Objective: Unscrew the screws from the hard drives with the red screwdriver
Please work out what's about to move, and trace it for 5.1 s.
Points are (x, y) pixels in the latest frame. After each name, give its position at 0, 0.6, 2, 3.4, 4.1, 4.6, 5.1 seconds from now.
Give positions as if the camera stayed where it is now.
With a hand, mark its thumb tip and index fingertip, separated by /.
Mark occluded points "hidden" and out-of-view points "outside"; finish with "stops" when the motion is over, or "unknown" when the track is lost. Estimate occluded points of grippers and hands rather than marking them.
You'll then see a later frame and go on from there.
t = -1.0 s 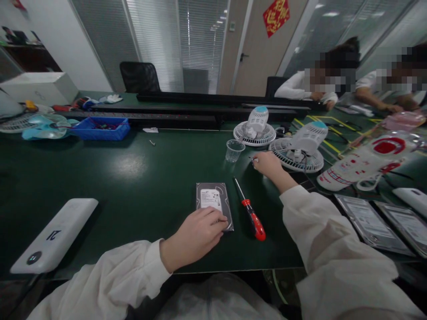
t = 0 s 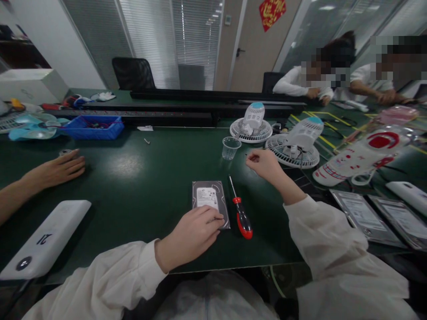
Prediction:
red and black screwdriver: (239, 208) (239, 208) (239, 208) (239, 208) (244, 206) (262, 202) (319, 179)
hard drive with white label: (210, 204) (210, 204) (210, 204) (210, 204) (210, 204) (210, 206) (210, 193)
small screw: (248, 157) (230, 232) (227, 223) (227, 223) (228, 227) (228, 227) (227, 211)
left hand: (217, 228)/(224, 225) (216, 227)/(224, 225) (217, 227)/(224, 226) (217, 227)/(223, 224) (216, 228)/(222, 225) (213, 228)/(221, 227) (214, 213)/(220, 209)
right hand: (245, 161)/(246, 163) (228, 231)/(228, 235) (229, 224)/(223, 226) (230, 222)/(227, 227) (246, 219)/(252, 202) (267, 204)/(274, 197) (322, 174)/(362, 156)

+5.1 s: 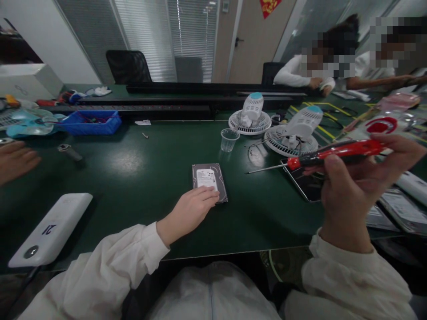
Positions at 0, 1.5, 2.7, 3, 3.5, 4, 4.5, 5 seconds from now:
red and black screwdriver: (314, 160) (248, 166) stops
small screw: (226, 200) (225, 191) stops
right hand: (318, 157)/(357, 139) (251, 164)/(261, 133) (249, 163)/(241, 135) (251, 164)/(249, 143) (255, 157)/(249, 139) (262, 158)/(246, 136) (255, 159)/(249, 137) (246, 158)/(249, 136)

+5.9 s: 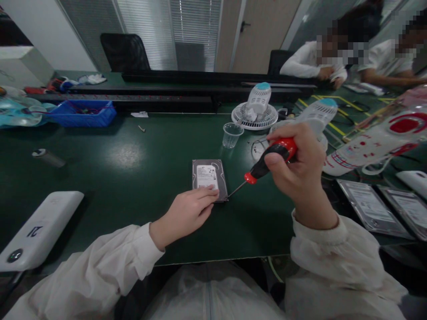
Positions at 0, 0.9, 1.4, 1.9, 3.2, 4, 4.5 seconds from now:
right hand: (259, 158)/(261, 139) (260, 169)/(260, 130) (276, 150)/(259, 130) (273, 157)/(262, 122) (247, 160)/(267, 123) (264, 163)/(263, 129) (256, 163)/(263, 144)

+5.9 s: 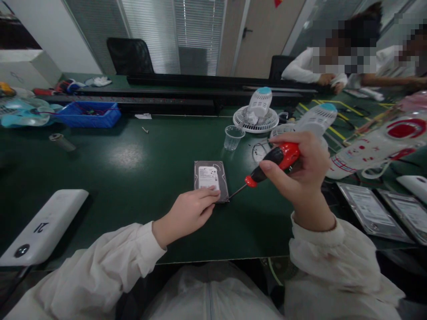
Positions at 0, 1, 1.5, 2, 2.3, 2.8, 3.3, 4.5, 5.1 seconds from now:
right hand: (256, 163)/(265, 140) (248, 161)/(268, 128) (256, 158)/(260, 140) (250, 167)/(261, 145) (256, 168)/(261, 142) (256, 167)/(263, 153) (256, 169)/(263, 145) (259, 170)/(265, 143) (255, 161)/(274, 157)

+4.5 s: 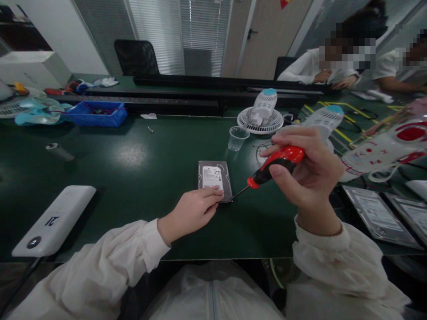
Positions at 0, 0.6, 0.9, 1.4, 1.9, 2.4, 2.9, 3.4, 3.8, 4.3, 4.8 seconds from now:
right hand: (266, 170)/(272, 143) (261, 162)/(281, 157) (259, 163)/(281, 128) (263, 165)/(271, 141) (254, 168)/(268, 143) (255, 166)/(267, 145) (254, 169)/(275, 158) (281, 168)/(271, 147) (255, 168)/(270, 145) (259, 169)/(269, 146) (251, 167)/(278, 140)

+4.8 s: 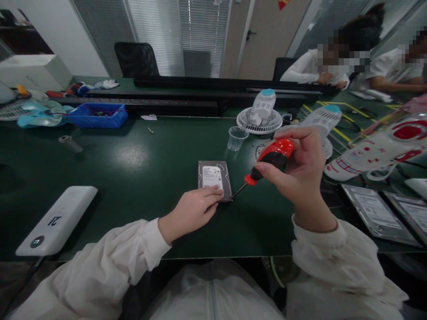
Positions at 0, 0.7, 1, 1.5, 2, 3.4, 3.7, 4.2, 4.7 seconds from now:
right hand: (249, 166)/(274, 139) (258, 165)/(271, 142) (254, 165)/(274, 138) (256, 172)/(279, 136) (261, 165)/(268, 142) (253, 178)/(267, 151) (265, 167)/(270, 133) (254, 171)/(265, 138) (260, 162)/(272, 138)

